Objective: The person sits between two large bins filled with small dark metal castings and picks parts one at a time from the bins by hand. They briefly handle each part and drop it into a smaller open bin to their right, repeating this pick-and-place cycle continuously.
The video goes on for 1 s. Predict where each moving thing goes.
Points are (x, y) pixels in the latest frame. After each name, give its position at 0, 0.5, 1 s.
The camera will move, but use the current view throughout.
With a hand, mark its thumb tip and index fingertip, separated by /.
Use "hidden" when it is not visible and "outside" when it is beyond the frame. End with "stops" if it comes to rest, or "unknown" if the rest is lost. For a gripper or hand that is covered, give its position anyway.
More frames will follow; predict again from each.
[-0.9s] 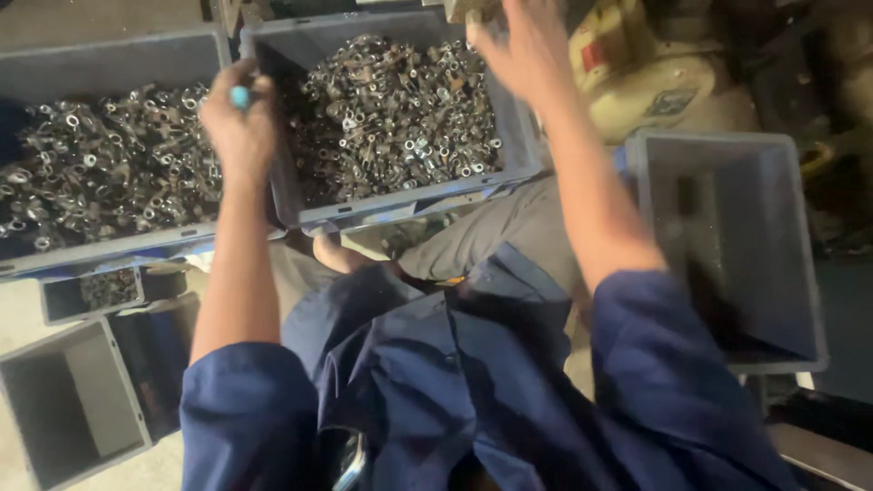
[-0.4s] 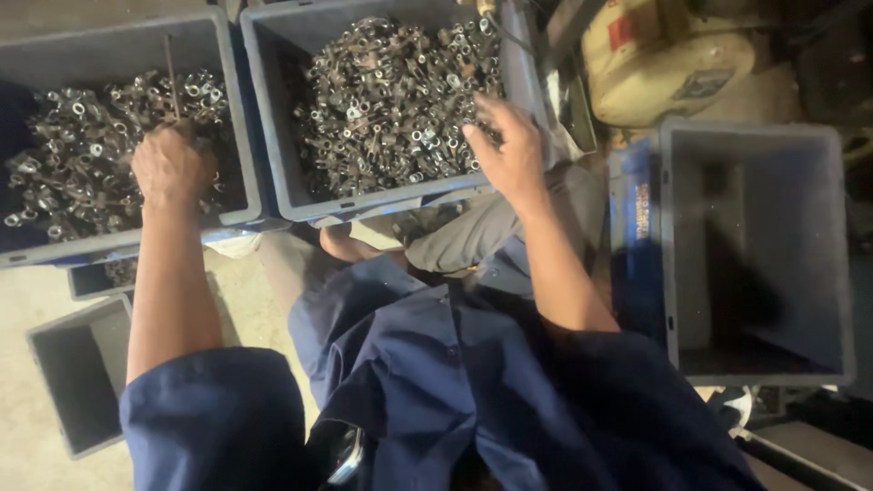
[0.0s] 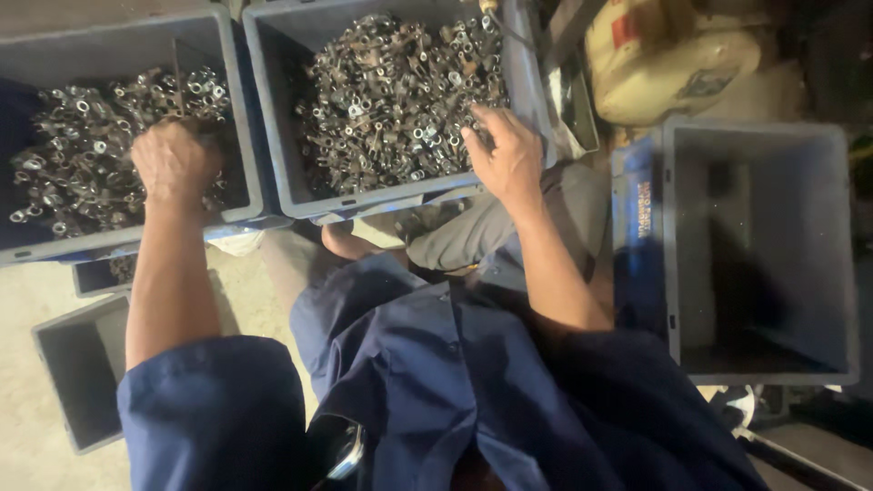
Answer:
thin metal rod tool with teal handle: (181, 102) (181, 99) (154, 94)
left hand: (210, 129)/(200, 133) (217, 123)/(193, 127) (201, 108)/(195, 108)

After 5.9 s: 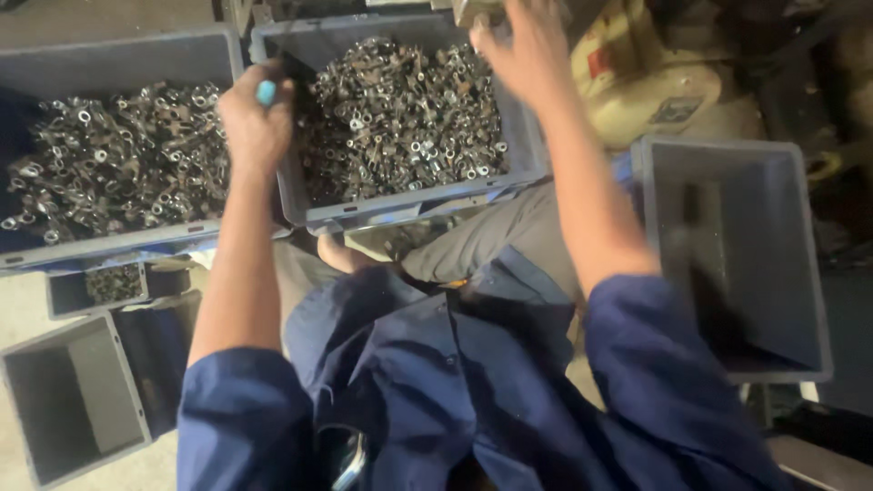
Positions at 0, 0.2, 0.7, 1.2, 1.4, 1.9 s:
thin metal rod tool with teal handle: (270, 82) (188, 95) (189, 140) (187, 137) (191, 137) (164, 126)
left hand: (283, 86)/(277, 65) (195, 108)/(191, 92) (195, 150)/(189, 156) (215, 148)/(189, 143) (217, 145)/(191, 145) (188, 141)/(175, 132)
right hand: (477, 52)/(503, 7) (470, 135)/(486, 99) (465, 151)/(475, 127) (437, 154)/(442, 130) stops

